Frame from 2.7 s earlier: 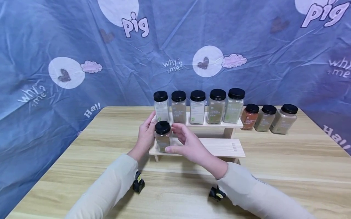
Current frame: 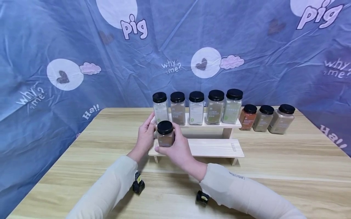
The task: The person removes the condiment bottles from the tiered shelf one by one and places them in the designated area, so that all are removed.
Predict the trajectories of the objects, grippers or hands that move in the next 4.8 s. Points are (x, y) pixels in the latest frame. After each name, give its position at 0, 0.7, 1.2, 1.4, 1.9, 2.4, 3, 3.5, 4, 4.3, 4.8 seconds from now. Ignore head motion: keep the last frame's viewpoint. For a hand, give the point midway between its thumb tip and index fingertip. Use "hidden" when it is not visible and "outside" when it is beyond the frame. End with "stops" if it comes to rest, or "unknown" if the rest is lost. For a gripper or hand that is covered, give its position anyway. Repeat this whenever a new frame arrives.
brown spice jar with black lid: (166, 135) (178, 136) (191, 134) (198, 133) (213, 133) (226, 134) (244, 134) (257, 130) (259, 127) (257, 126) (255, 128)
right hand: (164, 136) (176, 138) (190, 135) (197, 133) (212, 133) (226, 135) (243, 135) (255, 131) (258, 129) (258, 129) (255, 131)

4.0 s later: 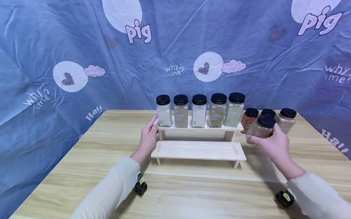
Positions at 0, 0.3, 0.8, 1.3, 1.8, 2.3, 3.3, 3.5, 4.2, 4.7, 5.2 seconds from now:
brown spice jar with black lid: (261, 129) (259, 128) (257, 130) (256, 132) stops
right hand: (260, 132) (259, 132) (257, 134) (257, 135) (255, 135) (255, 134) (260, 103) (252, 103) (241, 108) (239, 109) (238, 109)

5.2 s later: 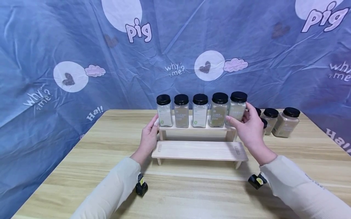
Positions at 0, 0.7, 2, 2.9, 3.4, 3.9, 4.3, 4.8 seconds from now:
pale green spice jar with black lid: (236, 108) (242, 106) (266, 107) (287, 115) (283, 122) (280, 127) (278, 130) (275, 132)
right hand: (240, 109) (245, 106) (271, 108) (293, 113) (288, 119) (285, 127) (283, 129) (281, 132)

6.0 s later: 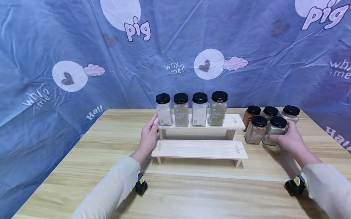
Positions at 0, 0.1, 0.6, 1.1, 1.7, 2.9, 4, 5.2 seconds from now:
olive-brown cumin jar with black lid: (218, 108) (218, 108) (218, 108) (218, 108) (218, 108) (218, 109) (231, 105) (274, 106)
right hand: (278, 131) (280, 128) (284, 110) (261, 103) (235, 105) (221, 109) (233, 105) (277, 105)

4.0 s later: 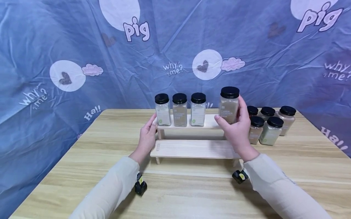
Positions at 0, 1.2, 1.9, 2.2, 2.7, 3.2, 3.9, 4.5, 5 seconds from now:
olive-brown cumin jar with black lid: (229, 105) (271, 107) (293, 114) (300, 115) (304, 119) (302, 125) (295, 129) (293, 131) (292, 132)
right hand: (231, 105) (274, 106) (293, 112) (300, 113) (307, 119) (304, 125) (295, 133) (295, 134) (292, 135)

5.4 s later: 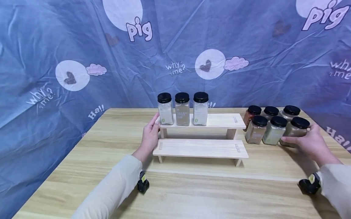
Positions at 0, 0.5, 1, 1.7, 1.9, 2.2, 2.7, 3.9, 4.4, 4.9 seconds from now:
white seasoning jar with black lid: (200, 109) (200, 109) (200, 109) (200, 109) (200, 109) (200, 109) (200, 109) (209, 109) (222, 109) (236, 114)
right hand: (299, 134) (306, 119) (283, 99) (224, 102) (214, 104) (205, 106) (203, 108) (212, 107) (226, 108) (239, 114)

